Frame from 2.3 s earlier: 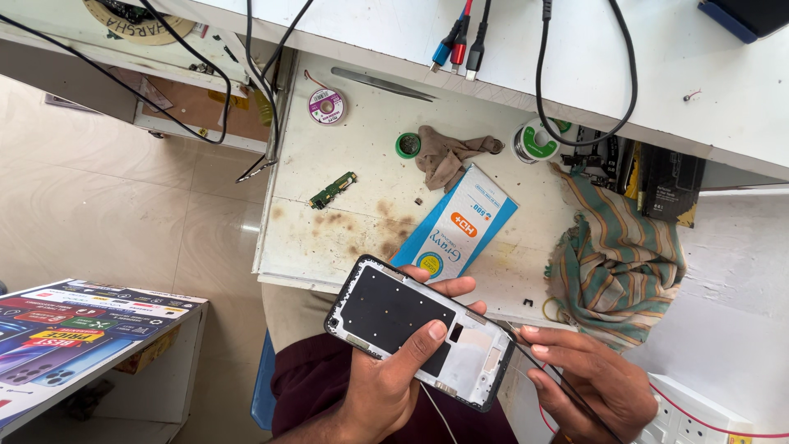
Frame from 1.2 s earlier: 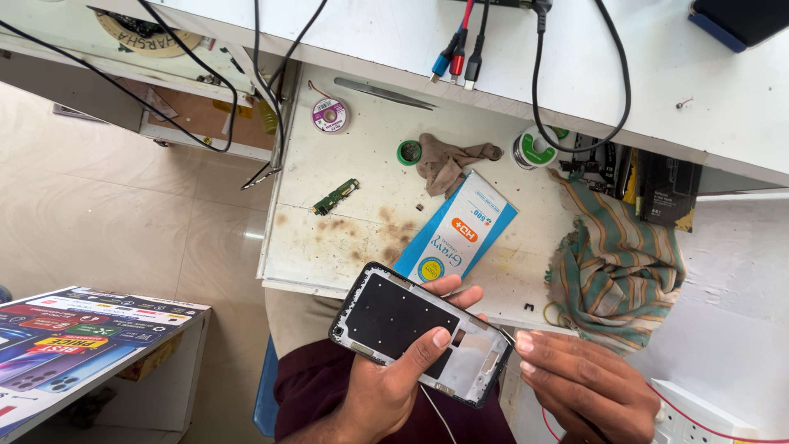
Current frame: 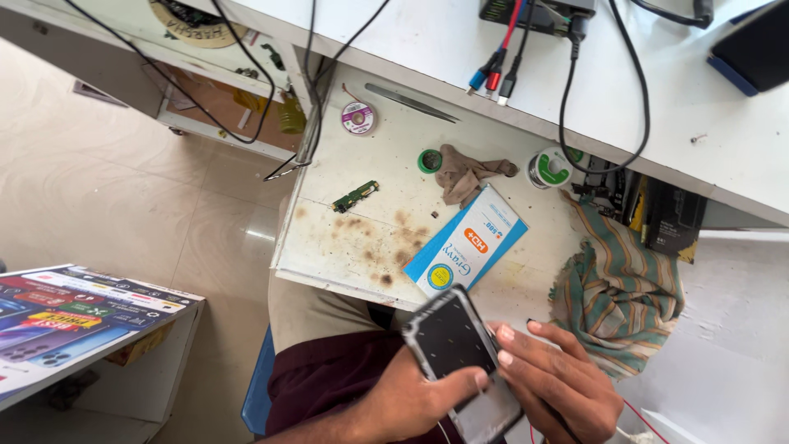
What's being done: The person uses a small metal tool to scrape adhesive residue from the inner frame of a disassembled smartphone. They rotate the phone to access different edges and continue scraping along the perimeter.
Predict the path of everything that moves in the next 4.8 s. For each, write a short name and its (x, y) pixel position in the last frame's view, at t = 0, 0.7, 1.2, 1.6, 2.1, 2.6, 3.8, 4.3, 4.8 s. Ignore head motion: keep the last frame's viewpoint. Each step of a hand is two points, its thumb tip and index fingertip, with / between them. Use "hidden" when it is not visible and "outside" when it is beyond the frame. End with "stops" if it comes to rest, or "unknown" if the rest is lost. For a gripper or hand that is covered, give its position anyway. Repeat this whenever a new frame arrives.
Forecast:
disassembled smartphone frame: (464, 366) (476, 374) (473, 373) (467, 370) (474, 388) (472, 390) (434, 350) (449, 370) (446, 372)
thin dark metal scraping tool: (540, 397) (527, 375) (522, 372) (518, 370) (546, 382) (541, 388) (550, 421) (583, 417) (582, 421)
left hand: (479, 381)/(495, 339) (493, 391)/(498, 305) (487, 391)/(497, 345) (479, 385)/(483, 330) (486, 413)/(502, 354) (484, 415)/(496, 354) (454, 356)/(449, 302) (461, 394)/(458, 335) (465, 390)/(458, 332)
right hand: (510, 367)/(505, 349) (506, 358)/(516, 344) (505, 358)/(508, 344) (501, 357)/(502, 339) (515, 353)/(516, 341) (500, 362)/(504, 356) (519, 390)/(519, 384) (611, 436)/(604, 414) (575, 426)/(608, 413)

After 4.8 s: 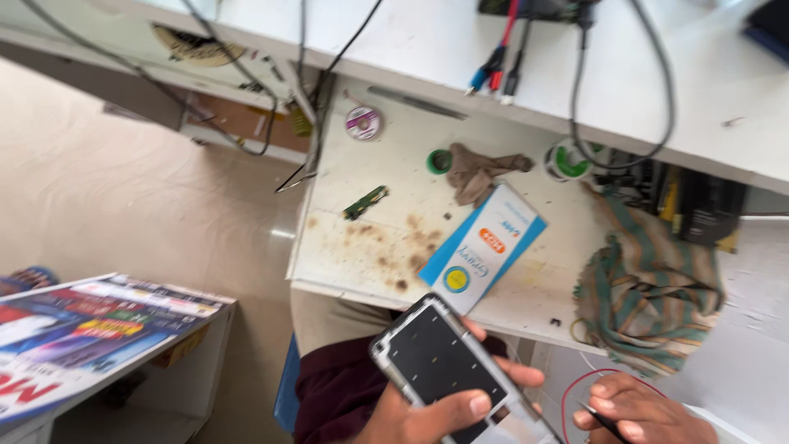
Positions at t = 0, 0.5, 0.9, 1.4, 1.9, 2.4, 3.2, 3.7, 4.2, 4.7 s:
disassembled smartphone frame: (459, 382) (452, 363) (446, 363) (440, 357) (438, 342) (435, 339) (436, 342) (431, 338) (427, 336) (434, 337)
thin dark metal scraping tool: (609, 427) (559, 431) (539, 439) outside outside (453, 442) outside outside hidden hidden
left hand: (479, 401)/(471, 340) (424, 335)/(484, 309) (398, 315)/(478, 313) (371, 307)/(473, 333) (366, 299)/(472, 325) (368, 296)/(474, 323) (368, 300)/(472, 322) (360, 309)/(466, 318) (355, 306)/(463, 315) (363, 306)/(466, 315)
right hand: (602, 432)/(636, 420) (568, 443)/(567, 417) outside/(540, 433) outside outside/(470, 434) (442, 435)/(450, 433) (442, 440)/(444, 428) (445, 436)/(448, 432) (451, 436)/(442, 426) (465, 437)/(451, 429)

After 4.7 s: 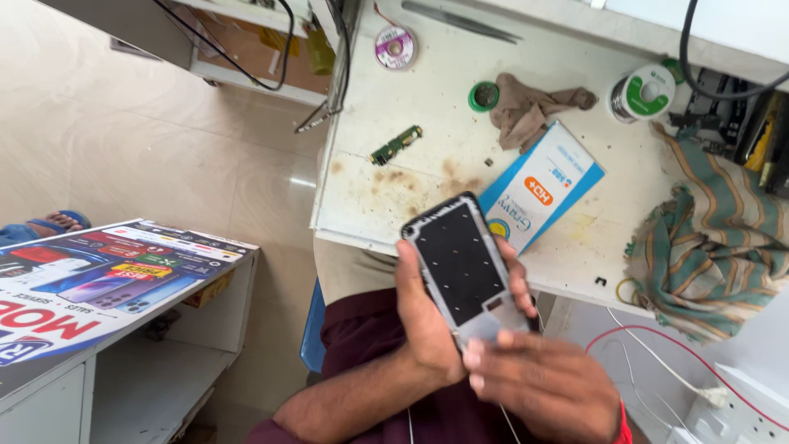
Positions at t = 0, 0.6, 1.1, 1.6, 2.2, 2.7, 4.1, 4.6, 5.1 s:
disassembled smartphone frame: (467, 277) (453, 216) (458, 184) (450, 185) (482, 227) (497, 254) (463, 238) (483, 245) (536, 310)
thin dark metal scraping tool: hidden (517, 357) (505, 293) (510, 287) (630, 274) (609, 267) (529, 370) (548, 347) (675, 253)
blue and white screen box: (534, 195) (534, 195) (546, 193) (548, 202) stops
left hand: (388, 244)/(504, 255) (382, 177)/(488, 188) (388, 153)/(491, 163) (383, 160)/(481, 167) (392, 178)/(523, 190) (399, 193)/(536, 230) (368, 202)/(506, 204) (397, 223)/(519, 219) (415, 248)/(593, 264)
right hand: (499, 382)/(483, 374) (467, 315)/(462, 310) (465, 269)/(457, 258) (463, 265)/(457, 258) (611, 277)/(597, 258) (571, 259)/(575, 243) (499, 361)/(513, 348) (493, 327)/(514, 314) (617, 249)/(621, 244)

